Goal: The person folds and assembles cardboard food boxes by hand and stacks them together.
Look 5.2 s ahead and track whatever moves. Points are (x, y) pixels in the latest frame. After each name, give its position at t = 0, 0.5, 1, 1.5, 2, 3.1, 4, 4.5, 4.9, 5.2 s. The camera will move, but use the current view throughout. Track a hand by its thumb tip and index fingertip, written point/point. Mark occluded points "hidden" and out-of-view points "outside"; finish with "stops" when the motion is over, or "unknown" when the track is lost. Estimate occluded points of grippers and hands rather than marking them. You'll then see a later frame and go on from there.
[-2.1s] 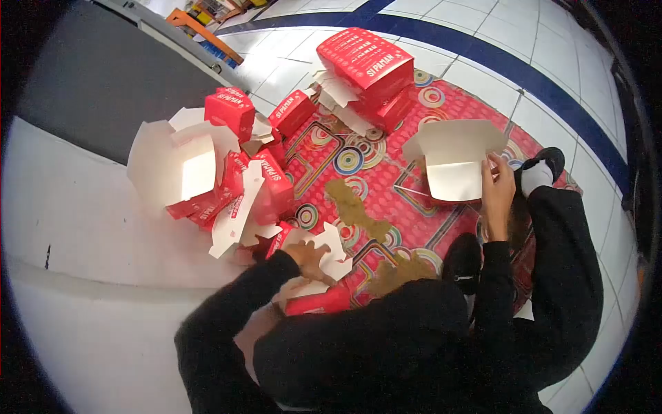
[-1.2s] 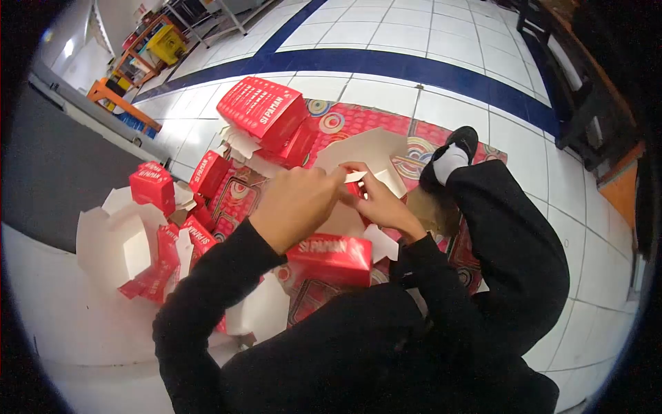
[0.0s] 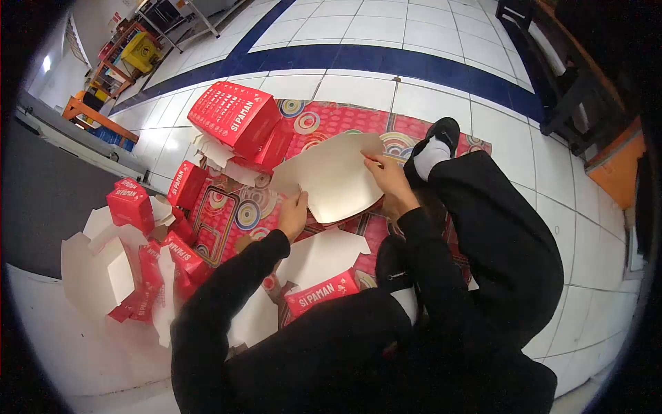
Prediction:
red food box with white lid: (323, 277) (323, 277) (323, 277) (312, 281) (228, 196) (335, 183) (335, 188) stops
red food box with white lid: (179, 274) (179, 274) (179, 274) (179, 274) (179, 274) (179, 274) (179, 274) (178, 275) (235, 249) (239, 189)
red food box with white lid: (109, 277) (109, 277) (109, 277) (109, 277) (109, 277) (109, 277) (109, 277) (109, 277) (130, 256) (154, 257)
left hand: (306, 192)/(308, 195) (305, 190)/(310, 192) (304, 189)/(307, 194) (294, 309)/(294, 306) (199, 219)/(205, 199) (301, 188)/(300, 187) (278, 216)/(277, 212) (229, 289)/(226, 287) (217, 234)/(215, 227) (219, 197)/(215, 187)
right hand: (365, 161)/(365, 155) (364, 158)/(366, 161) (363, 158)/(368, 158) (329, 235)/(343, 220) (315, 196)/(320, 186) (368, 165)/(370, 160) (363, 163)/(371, 157) (369, 159)/(374, 151) (377, 152)/(379, 145) (360, 170)/(351, 163)

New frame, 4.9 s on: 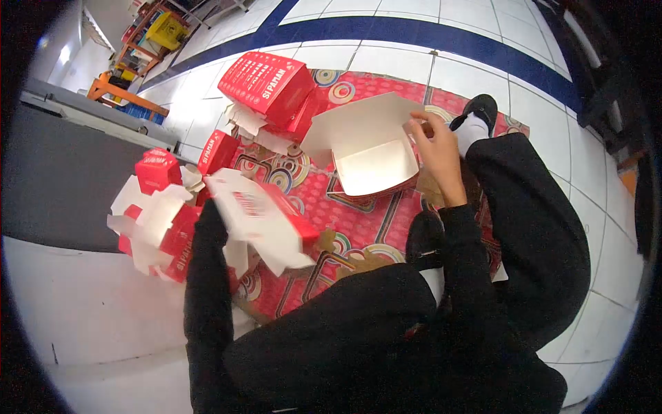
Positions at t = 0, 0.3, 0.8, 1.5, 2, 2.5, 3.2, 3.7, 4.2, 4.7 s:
red food box with white lid: (264, 217) (270, 156) (381, 146) (363, 150) (365, 153) (366, 148) hidden hidden hidden hidden
red food box with white lid: (155, 223) (179, 223) (279, 172) (279, 172) (279, 172) (261, 174) (376, 137) (354, 144) (355, 149) (356, 150)
left hand: (246, 202)/(245, 194) (250, 164)/(246, 154) (344, 162)/(334, 158) (330, 161)/(324, 160) (332, 159)/(327, 161) (275, 190)/(266, 193) (346, 199)/(347, 186) (324, 156)/(318, 154) (320, 162)/(314, 153) (321, 164)/(316, 154)
right hand: (413, 122)/(416, 115) (395, 139)/(386, 132) (408, 117)/(410, 117) (392, 128)/(392, 123) (398, 135)/(400, 133) (404, 127)/(413, 120) (422, 105)/(405, 110) (388, 109)/(392, 112) (389, 117)/(392, 118) (392, 122)/(388, 120)

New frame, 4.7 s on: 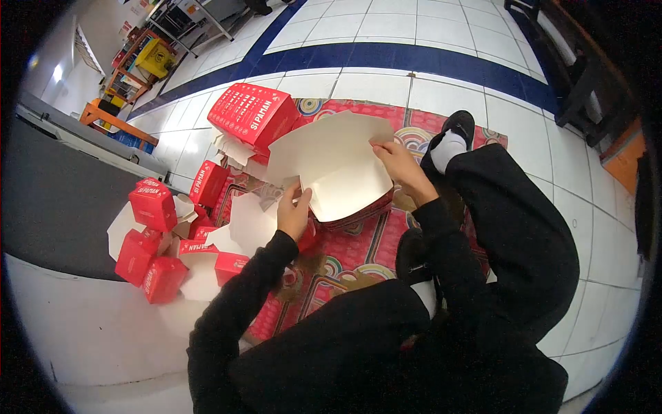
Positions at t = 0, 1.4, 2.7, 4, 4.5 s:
red food box with white lid: (259, 220) (211, 191) (335, 172) (340, 179) (341, 179)
left hand: (309, 191)/(303, 181) (219, 227)/(217, 222) (304, 193)/(298, 180) stops
right hand: (373, 147)/(370, 145) (352, 152)/(339, 167) (375, 151)/(374, 155) (371, 152)/(368, 148) (371, 151)/(367, 151)

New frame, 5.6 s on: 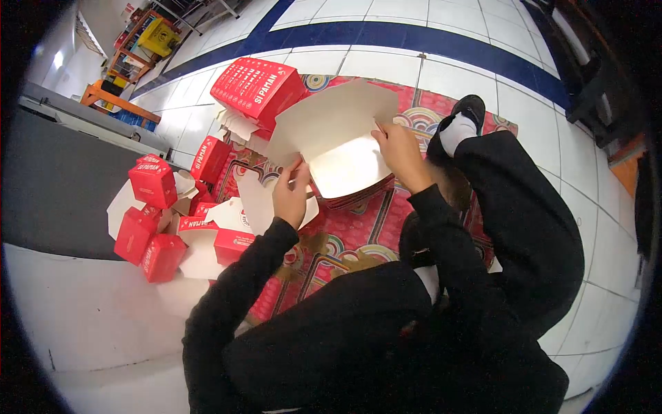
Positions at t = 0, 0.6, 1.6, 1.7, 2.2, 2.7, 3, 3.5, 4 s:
red food box with white lid: (264, 199) (260, 196) (332, 136) (329, 139) (335, 149) (337, 154) (334, 153) (338, 147) (339, 144)
left hand: (309, 171)/(301, 160) (256, 225)/(258, 222) (292, 168)/(288, 157) (284, 159)/(287, 157) (298, 160)/(296, 158) (300, 162)/(295, 155) (289, 166)/(290, 165) (272, 258)/(227, 233) (265, 254)/(231, 232)
right hand: (373, 132)/(379, 129) (386, 120)/(392, 113) (374, 111)/(372, 104) (370, 113)/(369, 109) (372, 125)/(371, 128) (373, 121)/(373, 125) (372, 123)/(381, 128) (382, 119)/(395, 118) (386, 117)/(397, 115)

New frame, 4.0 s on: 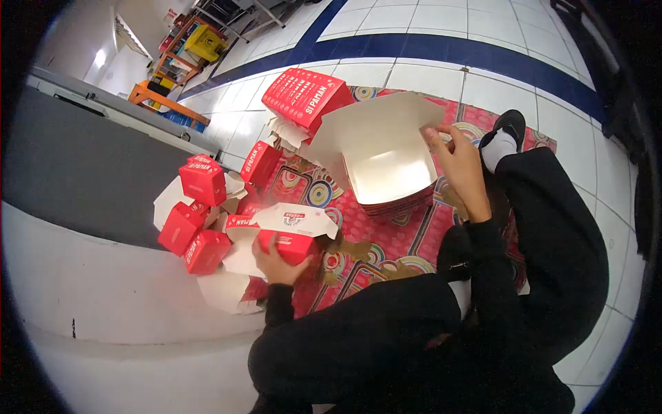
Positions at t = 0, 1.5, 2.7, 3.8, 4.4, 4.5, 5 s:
stack of nested red food boxes: (397, 203) (397, 203) (397, 203) (387, 191) (400, 138) (397, 126) (398, 128)
red food box with white lid: (289, 236) (376, 152) (363, 164) (368, 152) hidden hidden hidden
red food box with white lid: (241, 238) (241, 238) (241, 238) (203, 219) (326, 151) (285, 131) (263, 123)
left hand: (308, 257)/(277, 233) (333, 165)/(346, 171) (341, 169)/(341, 169) (159, 255)/(171, 245) (294, 203)/(288, 197) (261, 183)/(254, 179) (271, 187)/(226, 167)
right hand: (429, 133)/(440, 131) (417, 129)/(424, 138) (413, 132)/(420, 136) (415, 135)/(418, 138) (404, 118)/(413, 94) (392, 129)/(404, 100) (398, 103)/(414, 85)

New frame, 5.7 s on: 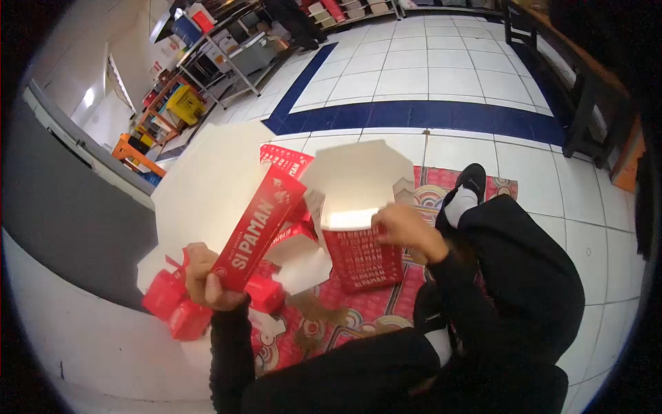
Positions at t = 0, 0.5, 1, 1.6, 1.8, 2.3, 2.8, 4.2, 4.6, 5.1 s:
stack of nested red food boxes: (362, 243) (365, 286) (362, 294) (362, 294) (362, 294) (362, 294) (362, 294) (364, 260) (249, 156) (255, 157)
red food box with white lid: (238, 212) (318, 235) (366, 215) (357, 238) (356, 242) (358, 251) (362, 253) (360, 224) hidden hidden
left hand: (213, 275)/(213, 273) (308, 303)/(290, 297) (305, 241)/(289, 224) (311, 259)/(317, 250) (313, 268)/(315, 256) (316, 270)/(314, 257) (320, 273)/(315, 259) (326, 283)/(329, 270) (245, 186)/(262, 185) (284, 315)/(283, 307)
right hand: (378, 240)/(378, 229) (389, 275)/(386, 261) (417, 197)/(408, 186) (396, 214)/(393, 203) (394, 218)/(392, 210) (388, 225)/(393, 218) (396, 223)/(397, 218) (403, 268)/(397, 252) (289, 136)/(300, 134) (315, 169)/(323, 147)

